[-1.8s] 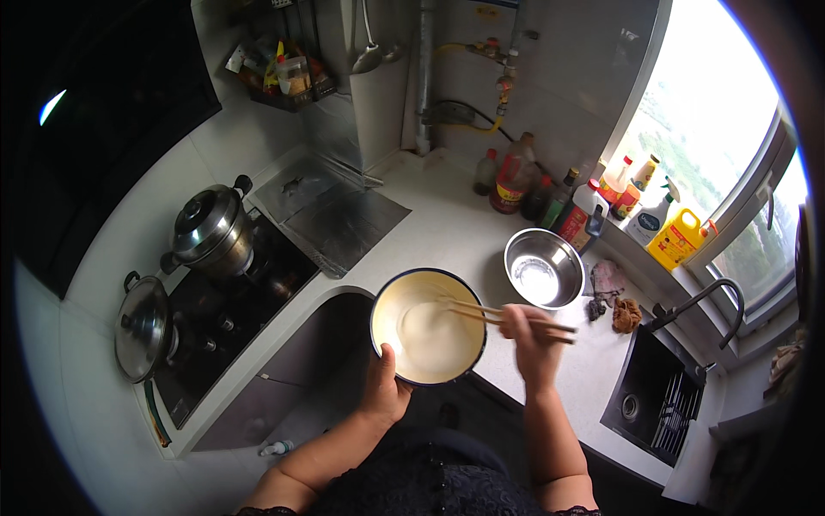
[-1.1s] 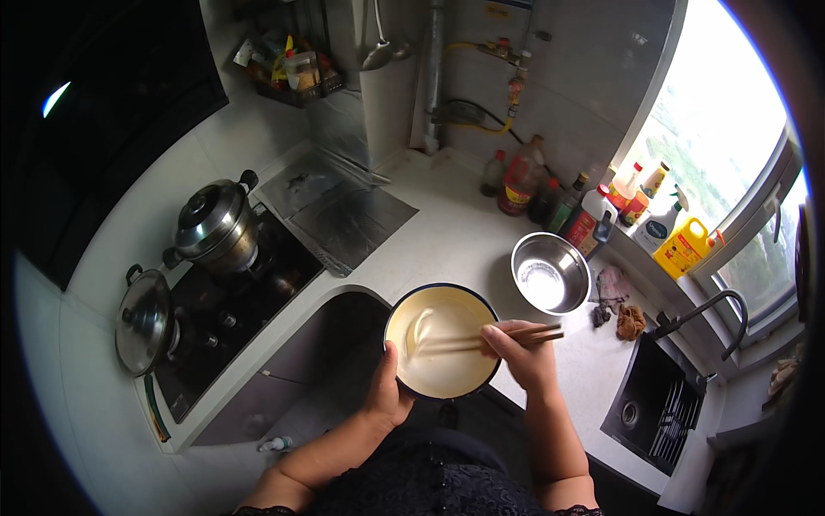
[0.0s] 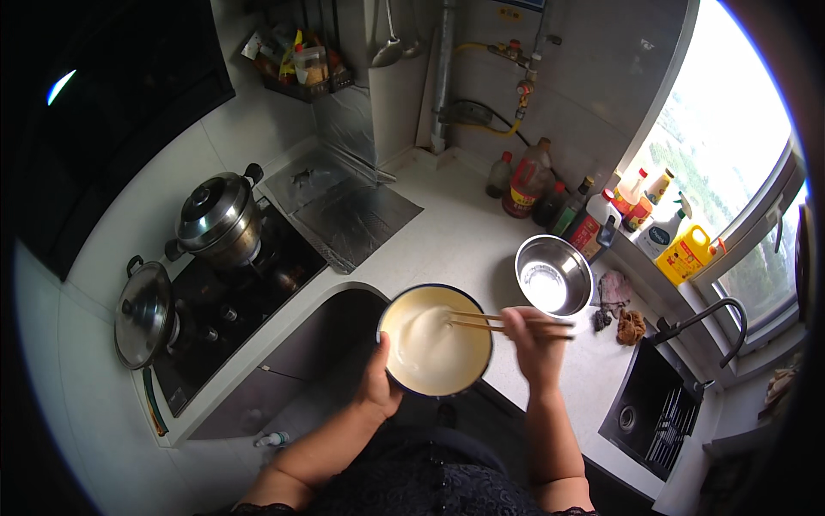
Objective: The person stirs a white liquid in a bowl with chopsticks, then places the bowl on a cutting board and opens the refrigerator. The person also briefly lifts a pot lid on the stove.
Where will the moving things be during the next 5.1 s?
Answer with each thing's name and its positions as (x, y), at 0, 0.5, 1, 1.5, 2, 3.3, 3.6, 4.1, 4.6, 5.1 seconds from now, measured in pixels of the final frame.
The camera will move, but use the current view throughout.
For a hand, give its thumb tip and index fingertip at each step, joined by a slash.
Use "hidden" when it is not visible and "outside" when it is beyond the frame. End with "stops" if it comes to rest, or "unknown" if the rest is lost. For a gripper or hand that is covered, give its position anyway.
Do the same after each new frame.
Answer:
cream enamel bowl with dark rim: (434, 341) (424, 337) (438, 341) (422, 333) (425, 338) (432, 343) (436, 345) (441, 346) (502, 354) (540, 376)
pair of wooden chopsticks: (511, 325) (508, 339) (489, 340) (519, 323) (494, 347) (528, 325) (528, 330) (512, 352) (559, 356) (612, 414)
left hand: (380, 333)/(411, 327) (371, 331)/(402, 324) (379, 330)/(409, 323) (373, 328)/(400, 321) (374, 332)/(401, 323) (380, 332)/(407, 325) (382, 332)/(410, 326) (389, 332)/(417, 326) (458, 332)/(479, 332) (514, 346)/(530, 354)
right hand: (504, 314)/(504, 318) (509, 321)/(510, 328) (484, 336)/(483, 336) (515, 310)/(512, 313) (498, 327)/(495, 335) (530, 310)/(525, 314) (530, 313)/(524, 321) (518, 334)/(514, 344) (564, 345)/(559, 347) (620, 406)/(613, 410)

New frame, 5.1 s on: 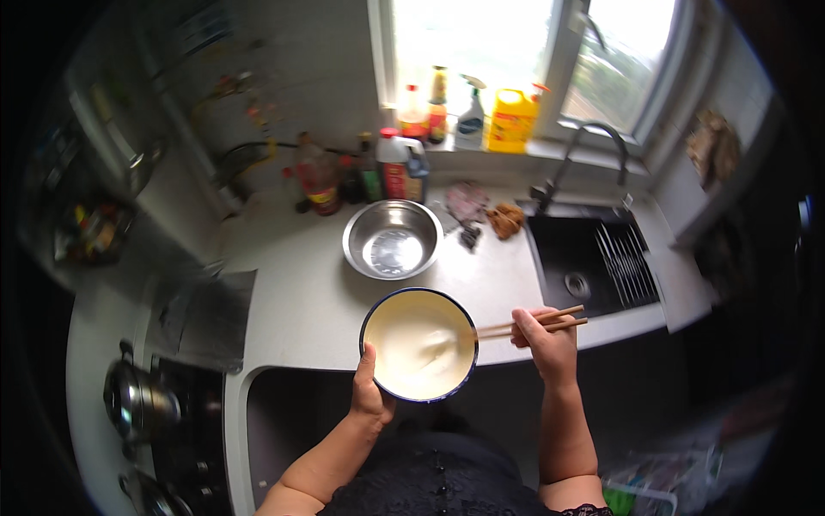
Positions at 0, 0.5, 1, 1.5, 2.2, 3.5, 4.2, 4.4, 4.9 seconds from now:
cream enamel bowl with dark rim: (419, 344) (571, 375) (690, 370) (720, 342) (752, 326) (746, 286) (754, 258) (751, 258) (747, 249)
pair of wooden chopsticks: (518, 325) (618, 403) (722, 388) (738, 370) (766, 338) (755, 289) (765, 260) (764, 265) (754, 267)
left hand: (366, 342)/(397, 331) (546, 356)/(558, 358) (686, 352)/(682, 358) (718, 324)/(714, 333) (751, 311)/(747, 318) (745, 280)/(741, 285) (757, 256)/(751, 255) (753, 259)/(748, 261) (750, 258)/(746, 254)
right hand: (519, 312)/(517, 320) (623, 391)/(618, 395) (727, 381)/(723, 383) (743, 362)/(740, 367) (767, 334)/(765, 338) (755, 284)/(754, 287) (765, 257)/(763, 258) (763, 267)/(764, 264) (756, 269)/(757, 263)

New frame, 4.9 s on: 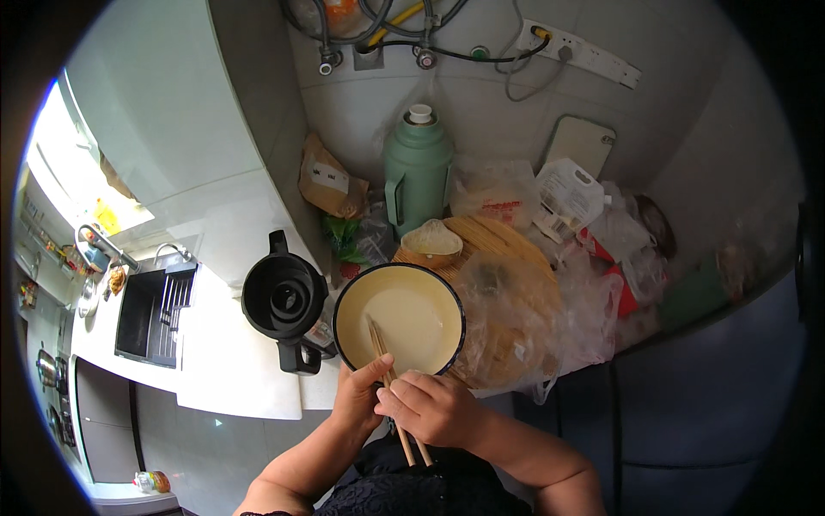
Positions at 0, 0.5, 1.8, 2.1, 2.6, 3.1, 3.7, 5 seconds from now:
cream enamel bowl with dark rim: (398, 322) (422, 331) (431, 321) (458, 317) (463, 307) (464, 307) (466, 308) (470, 301)
pair of wooden chopsticks: (397, 393) (431, 403) (402, 387) (429, 375) (447, 358) (447, 354) (485, 323) (495, 303)
clear plastic bag with dark speckled food: (496, 292) (496, 292) (491, 262) (502, 256) stops
left hand: (389, 357)/(387, 338) (410, 363)/(409, 347) (403, 357)/(404, 342) (431, 350)/(430, 331) (447, 328)/(441, 315) (447, 324)/(442, 318) (412, 306)/(424, 309) (540, 393)/(540, 396)
right hand: (387, 407)/(388, 392) (426, 419)/(425, 404) (526, 247)/(514, 227) (534, 258)/(533, 236) (518, 304)/(505, 298) (483, 362)/(498, 342) (502, 330)/(502, 327) (607, 441)/(605, 438)

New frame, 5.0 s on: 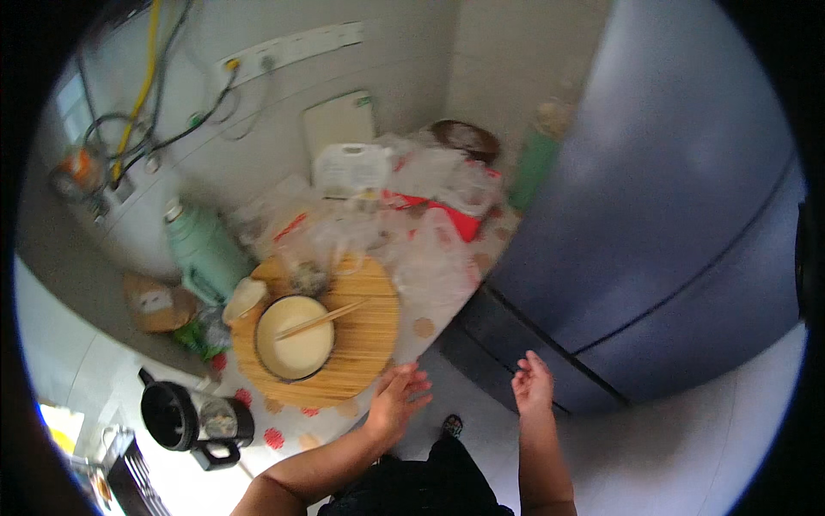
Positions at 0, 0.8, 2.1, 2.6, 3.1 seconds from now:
left blue-gray refrigerator door: (644, 193) (608, 138) (460, 101) (539, 86) (539, 86)
right blue-gray refrigerator door with sticker: (715, 316) (754, 261) (764, 351) (782, 357) (782, 357)
left hand: (406, 368)/(416, 368) (528, 317)/(542, 332) (410, 321)/(424, 328) (592, 357)/(595, 356) (620, 327)/(619, 324)
right hand: (532, 356)/(529, 354) (581, 359)/(580, 357) (609, 456)/(606, 445) (610, 369)/(606, 365) (656, 224)/(654, 237)

